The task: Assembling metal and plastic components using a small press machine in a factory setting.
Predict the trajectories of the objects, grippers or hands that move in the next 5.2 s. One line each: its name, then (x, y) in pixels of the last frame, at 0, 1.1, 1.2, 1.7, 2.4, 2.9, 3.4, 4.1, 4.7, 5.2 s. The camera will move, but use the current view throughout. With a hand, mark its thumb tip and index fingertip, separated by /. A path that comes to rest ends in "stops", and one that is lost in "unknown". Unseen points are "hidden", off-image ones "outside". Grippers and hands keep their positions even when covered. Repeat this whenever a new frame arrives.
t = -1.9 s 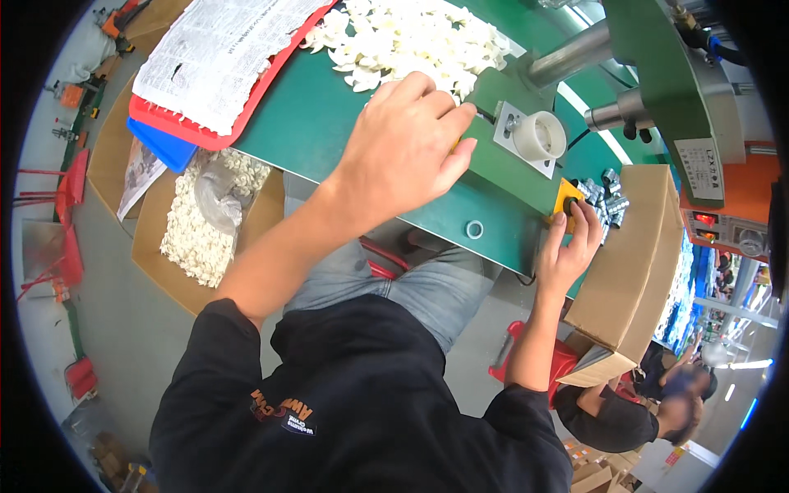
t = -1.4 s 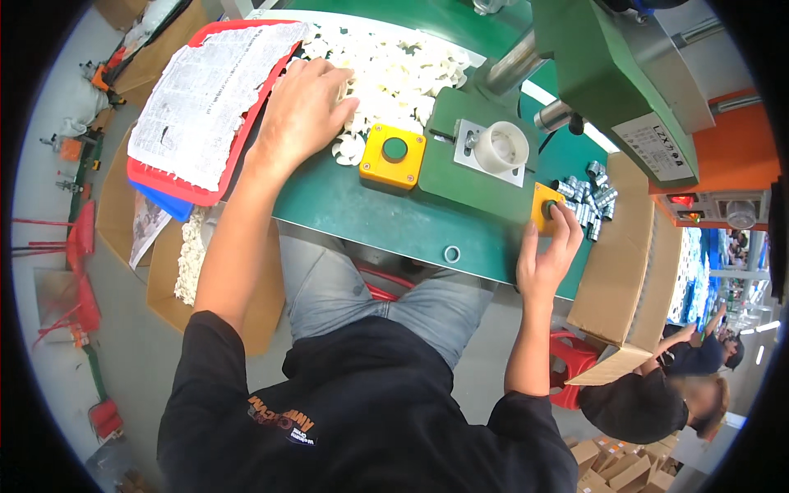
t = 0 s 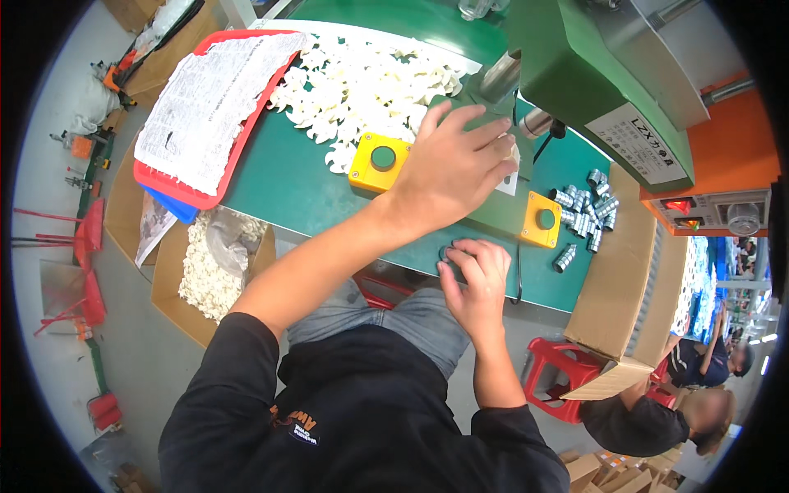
white plastic impeller: (510, 152) (491, 159) (491, 159) (495, 152) (304, 63) (214, 47) stops
white plastic impeller: hidden hidden hidden hidden hidden hidden hidden (332, 100) (509, 151) (504, 156)
ribbed metal sleeve: (446, 254) (445, 253) (445, 253) (488, 250) (548, 131) (536, 135) stops
left hand: (505, 169)/(507, 145) (383, 179)/(386, 155) (401, 174)/(406, 151) (486, 171)/(485, 131) (325, 78)/(305, 47) (226, 55)/(215, 44) (230, 49)/(214, 45) (326, 109)/(333, 92) (482, 168)/(511, 156) (435, 169)/(446, 141)
right hand: (443, 268)/(450, 254) (497, 260)/(530, 239) (451, 275)/(475, 254) (471, 261)/(486, 238) (531, 135)/(538, 129) (553, 174)/(554, 164) (536, 186)/(543, 172) (515, 223)/(537, 205) (543, 246)/(558, 235) (529, 242)/(558, 224)

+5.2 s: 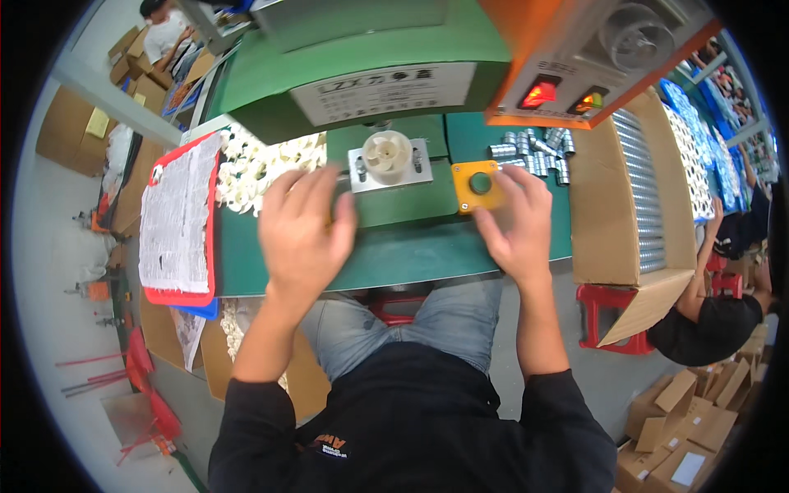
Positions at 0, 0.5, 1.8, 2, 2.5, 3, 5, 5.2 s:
white plastic impeller: (387, 153) (387, 153) (380, 136) (330, 146) (157, 213) (165, 176) (165, 169) (165, 169)
ribbed metal sleeve: (381, 125) (381, 125) (334, 142) (327, 144) (158, 209) (162, 177) hidden hidden
ribbed metal sleeve: hidden hidden (446, 154) (414, 149) (418, 204) (374, 259) (374, 252) (374, 252)
left hand: (341, 198)/(334, 171) (308, 231)/(307, 206) (398, 137)/(375, 108) (342, 161)/(321, 126) (171, 211)/(155, 201) (177, 168)/(165, 170) (328, 196)/(318, 186) (300, 240)/(288, 223)
right hand: (478, 211)/(497, 180) (472, 213)/(484, 181) (454, 128)/(437, 133) (423, 123)/(405, 130) (428, 210)/(429, 175) (391, 265)/(390, 249) (476, 217)/(490, 177) (472, 216)/(481, 175)

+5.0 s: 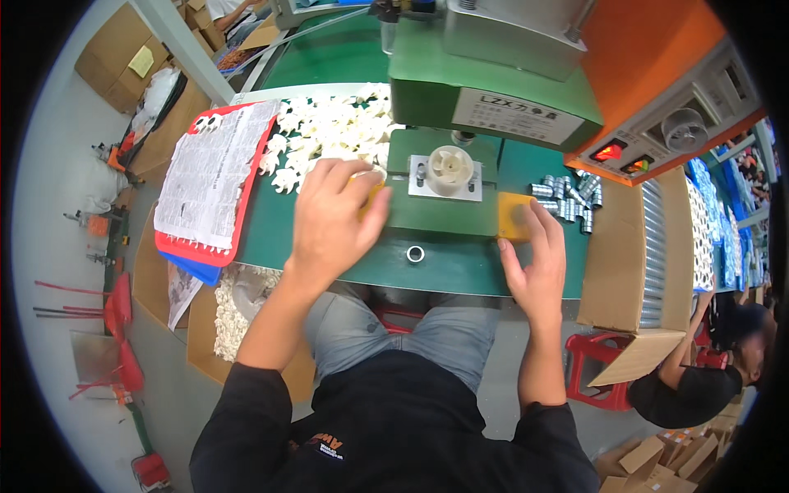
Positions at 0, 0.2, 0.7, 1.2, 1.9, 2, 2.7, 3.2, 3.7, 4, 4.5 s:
white plastic impeller: (450, 166) (450, 166) (450, 166) (450, 166) (450, 166) (450, 166) (453, 144) (252, 147) (231, 120) stops
ribbed metal sleeve: (415, 255) (415, 255) (415, 255) (415, 255) (429, 254) (428, 258) (500, 210) (511, 206) (523, 286) (506, 226) (454, 144)
left hand: (382, 192)/(376, 180) (340, 227)/(333, 208) (395, 224)/(378, 189) (367, 211)/(363, 184) (413, 214)/(405, 196) (411, 213)/(403, 194) (467, 153)/(454, 137) (262, 154)/(245, 138) (238, 122)/(223, 115) (237, 127)/(228, 117) (339, 194)/(335, 171)
right hand: (505, 243)/(526, 210) (501, 243)/(518, 207) (534, 223)/(540, 199) (506, 241)/(525, 207) (432, 263)/(438, 236) (427, 264)/(436, 247) (483, 218)/(505, 205) (492, 212)/(508, 194) (508, 287)/(525, 280) (489, 239)/(524, 215) (445, 158)/(473, 133)

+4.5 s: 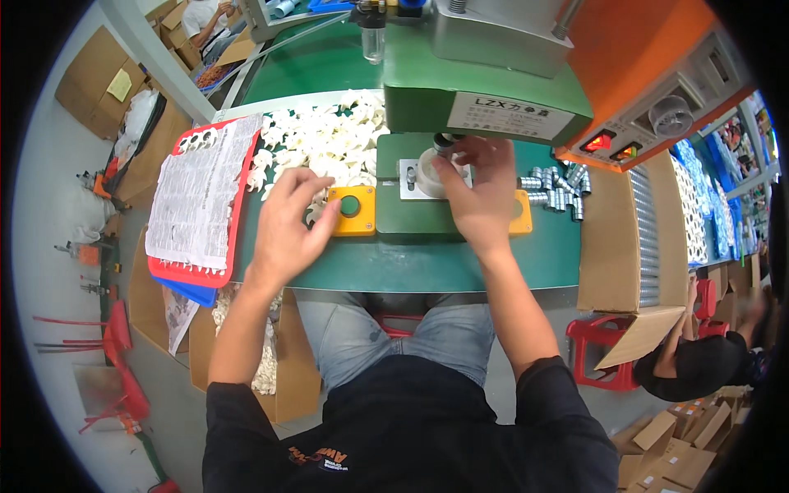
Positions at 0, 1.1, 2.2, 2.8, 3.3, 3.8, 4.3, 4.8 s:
white plastic impeller: hidden (331, 170) (445, 164) (446, 168) (446, 168) (446, 168) (446, 168) (420, 139)
ribbed metal sleeve: hidden (435, 265) (438, 263) (438, 263) (438, 263) (438, 263) (417, 261) (435, 270)
left hand: (333, 204)/(327, 182) (335, 175)/(330, 155) (425, 143)/(423, 133) (397, 154)/(388, 145) (348, 240)/(346, 206) (336, 221)/(338, 203) (318, 183)/(317, 163) (395, 157)/(386, 120)
right hand: (438, 161)/(464, 135) (429, 275)/(432, 249) (529, 242)/(546, 221) (506, 239)/(524, 217) (487, 237)/(512, 214) (440, 284)/(470, 249) (415, 277)/(419, 255) (427, 281)/(435, 260)

